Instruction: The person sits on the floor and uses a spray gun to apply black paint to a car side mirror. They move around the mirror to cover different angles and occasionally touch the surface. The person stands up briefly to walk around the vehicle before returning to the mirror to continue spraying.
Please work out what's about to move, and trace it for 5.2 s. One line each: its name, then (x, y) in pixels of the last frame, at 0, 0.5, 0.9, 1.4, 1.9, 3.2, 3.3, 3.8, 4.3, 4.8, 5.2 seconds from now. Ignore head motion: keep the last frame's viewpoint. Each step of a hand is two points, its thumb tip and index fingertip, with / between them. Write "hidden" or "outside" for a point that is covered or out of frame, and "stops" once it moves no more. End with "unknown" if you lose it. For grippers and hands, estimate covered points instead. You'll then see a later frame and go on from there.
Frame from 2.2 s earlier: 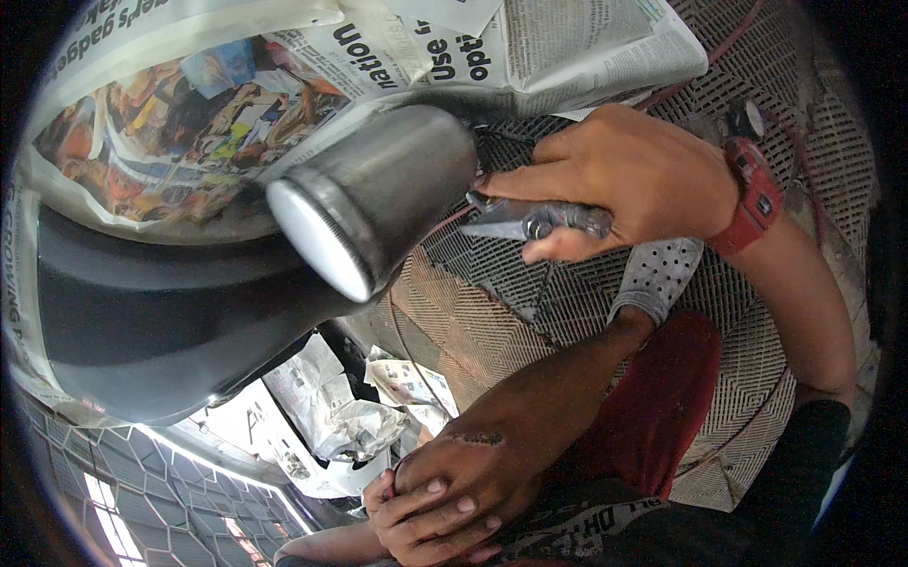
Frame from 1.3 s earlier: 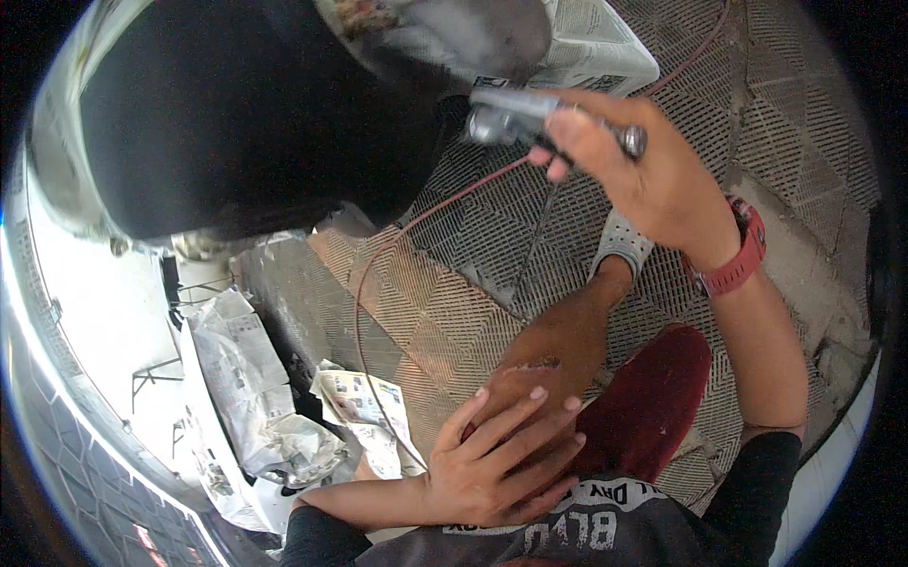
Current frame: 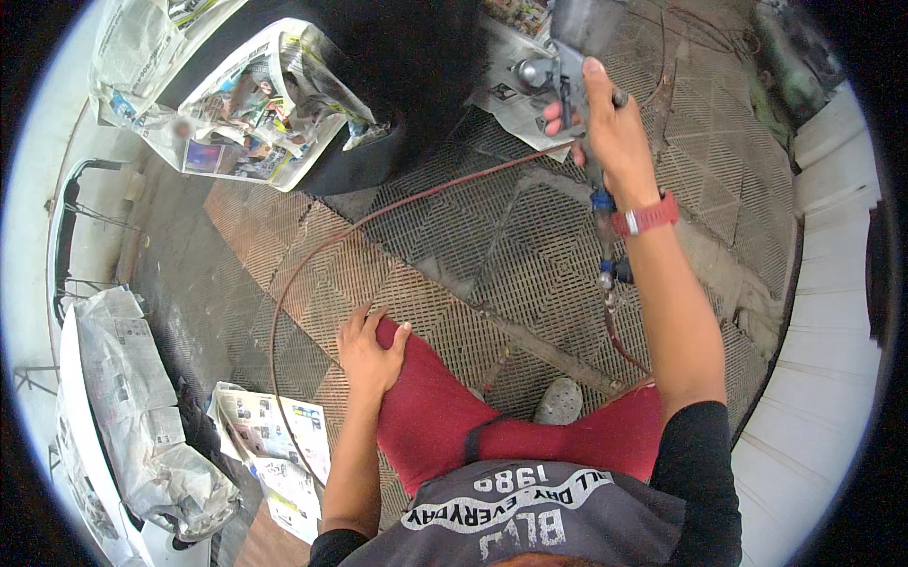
metal spray gun with paint cup: (570, 74) (551, 63) (610, 43) (521, 62) (599, 15) (513, 132) (470, 152) (395, 93) (441, 161) (447, 173) (415, 178)
left hand: (407, 327)/(383, 309) (418, 314)/(396, 299) (416, 317)/(394, 302) (421, 314)/(398, 300) (418, 315)/(397, 301) (420, 313)/(400, 300) (422, 311)/(401, 299) (431, 306)/(411, 292) (429, 308)/(411, 292) (425, 310)/(405, 296) (424, 311)/(403, 296)
right hand: (588, 61)/(556, 87) (577, 51)/(534, 78) (617, 17)/(590, 46) (555, 29)/(496, 74) outside/(574, 12) (511, 172)/(500, 148) (466, 201)/(469, 164) (385, 154)/(404, 94) (432, 193)/(450, 164) (447, 185)/(444, 189) (416, 179)/(415, 194)

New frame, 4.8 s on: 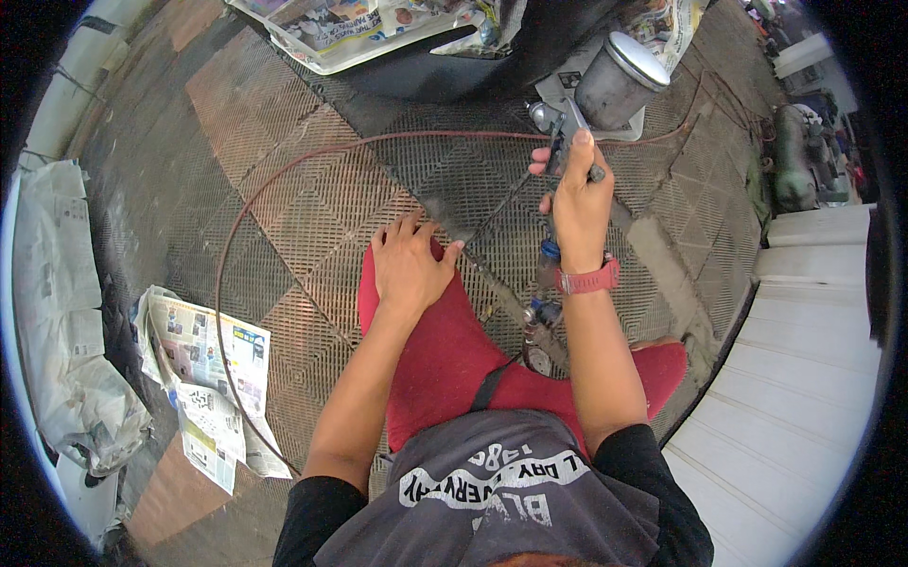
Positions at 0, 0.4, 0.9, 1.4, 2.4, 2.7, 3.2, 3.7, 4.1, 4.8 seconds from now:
metal spray gun with paint cup: (573, 120) (542, 110) (592, 124) (506, 131) (500, 162) (491, 166) (577, 142) (573, 153) (610, 131) (636, 122)
left hand: (455, 245)/(432, 224) (454, 245)/(432, 224) (452, 246)/(429, 224) (446, 248)/(424, 229) (419, 268)/(406, 249) (414, 273)/(403, 254) (402, 290)/(392, 271) (418, 275)/(408, 258) (418, 273)/(409, 256) (424, 269)/(412, 251)
right hand: (579, 131)/(552, 132) (556, 112)/(523, 124) (598, 135)/(568, 140) (508, 143)/(495, 148) (486, 180)/(488, 163) (501, 171)/(477, 173) (597, 126)/(573, 128) (592, 161)/(559, 158) (627, 124)/(600, 138) (660, 128)/(624, 129)

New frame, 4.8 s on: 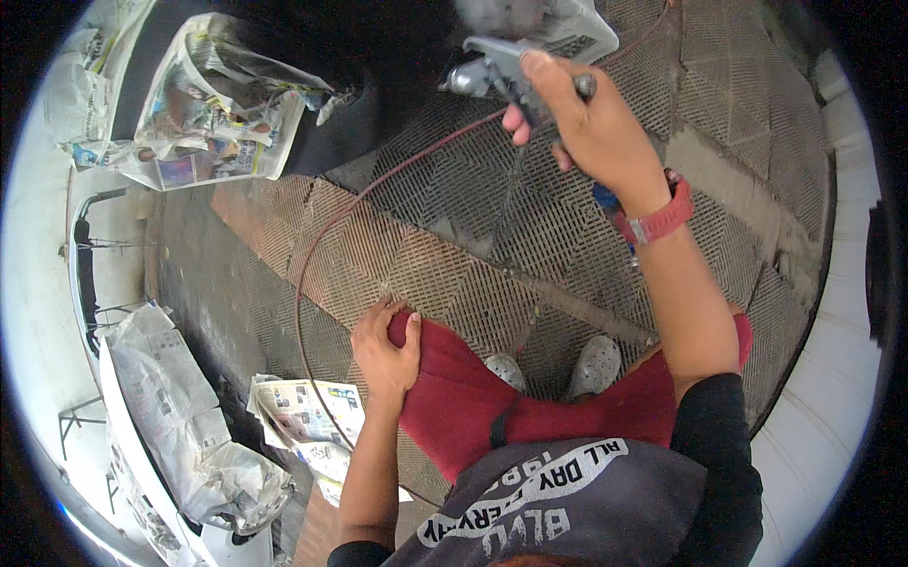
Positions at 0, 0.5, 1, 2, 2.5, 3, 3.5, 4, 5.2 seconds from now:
metal spray gun with paint cup: (504, 68) outside outside (559, 56) (453, 182) (576, 43) (638, 39) outside (540, 17)
left hand: (415, 318)/(401, 304) (418, 313)/(402, 300) (423, 309)/(407, 296) (421, 310)/(405, 299) (428, 297)/(413, 287) (473, 285)/(457, 265) (734, 381)/(744, 315) (686, 186)/(673, 156) (675, 168)/(660, 143)
right hand: (531, 54)/(507, 82) outside outside (564, 44)/(547, 69) (463, 201)/(456, 193) (589, 73)/(590, 58) (659, 23)/(627, 54) outside/(565, 10) (558, 23)/(534, 22)

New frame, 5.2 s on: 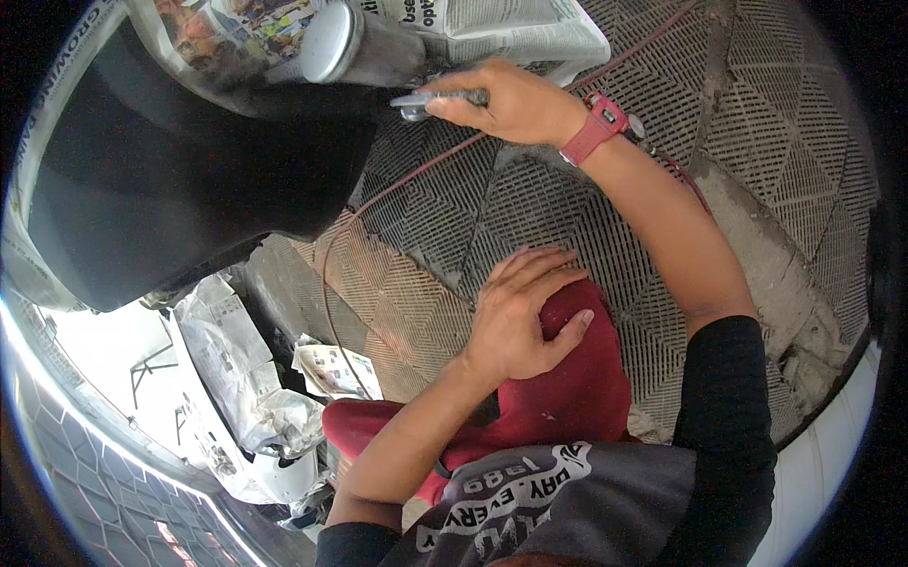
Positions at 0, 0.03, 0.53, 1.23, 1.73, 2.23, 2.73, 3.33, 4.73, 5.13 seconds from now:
metal spray gun with paint cup: (416, 94) (421, 98) (389, 78) (403, 56) (300, 85) hidden hidden outside hidden hidden
left hand: (580, 316)/(580, 272) (579, 316)/(580, 272) (590, 299)/(585, 252) (445, 375)/(420, 306) (479, 389)/(481, 320) (413, 548)/(425, 507) (354, 515)/(365, 498) (396, 545)/(405, 537) unknown
right hand: (431, 109)/(421, 90) (434, 113)/(426, 94) (408, 93)/(400, 86) (428, 86)/(427, 77) (347, 187)/(324, 71) unknown

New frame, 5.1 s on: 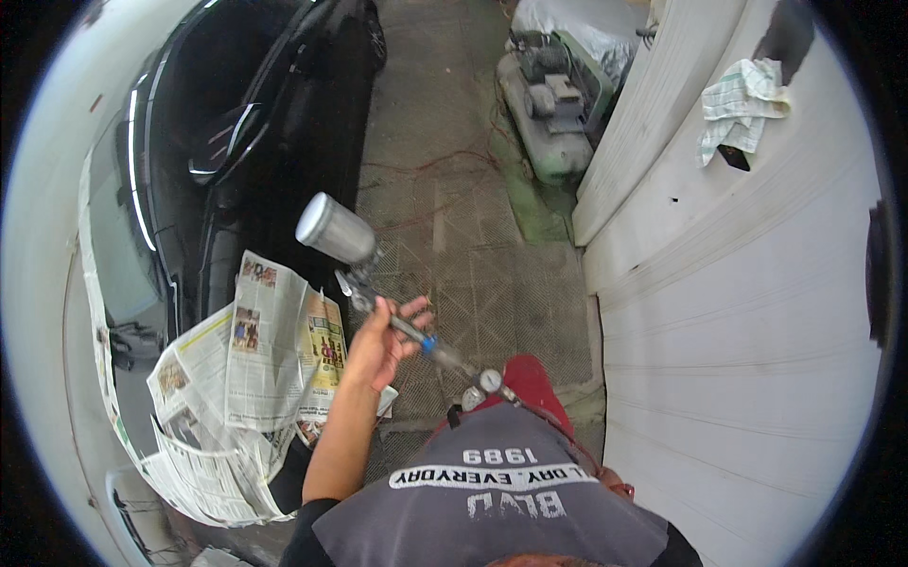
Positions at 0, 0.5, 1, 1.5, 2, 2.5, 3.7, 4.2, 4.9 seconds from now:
metal spray gun with paint cup: (359, 286) (353, 129) (361, 62) (373, 6) outside outside outside outside outside
red air hose: (567, 437) (572, 260) (549, 152) (493, 76) (491, 31) (477, 3) outside outside outside
left hand: (378, 299)/(397, 310) (375, 135)/(387, 140) (375, 62)/(383, 67) (386, 7)/(392, 10) outside outside outside outside outside
right hand: (587, 472)/(591, 471) (606, 302)/(612, 321) (563, 179)/(573, 195) (514, 90)/(518, 98) (495, 36)/(497, 44) (476, 5)/(477, 11) outside outside outside

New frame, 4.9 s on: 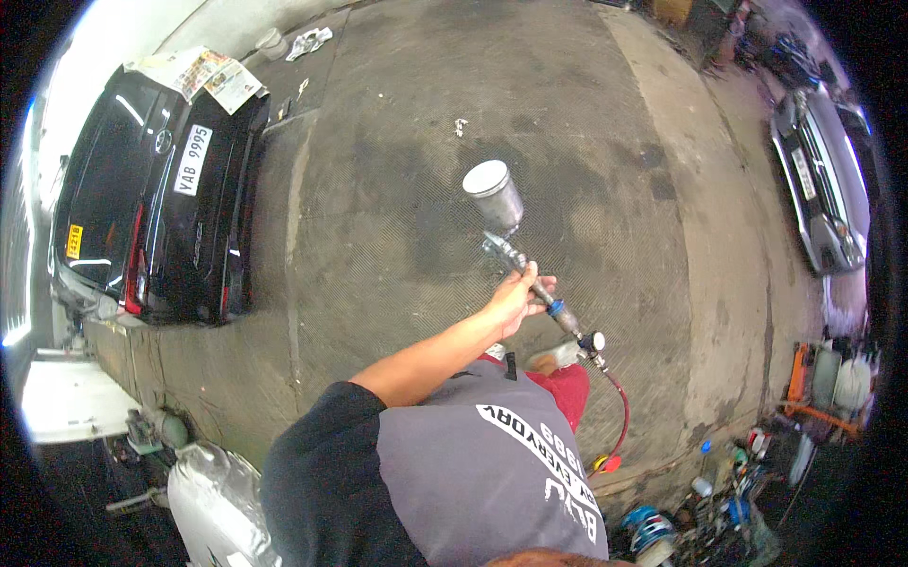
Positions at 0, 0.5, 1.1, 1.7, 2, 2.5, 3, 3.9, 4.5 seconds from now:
metal spray gun with paint cup: (506, 247) (584, 165) (595, 55) outside outside outside outside outside outside
red air hose: (626, 411) (720, 301) (724, 159) (730, 38) outside (402, 182) stops
left hand: (531, 262)/(538, 273) (607, 168)/(612, 181) (615, 55)/(620, 66) outside outside outside outside outside outside
right hand: (595, 465)/(572, 475) (714, 362)/(695, 383) (753, 179)/(751, 196) (740, 18)/(743, 22) outside outside outside outside outside

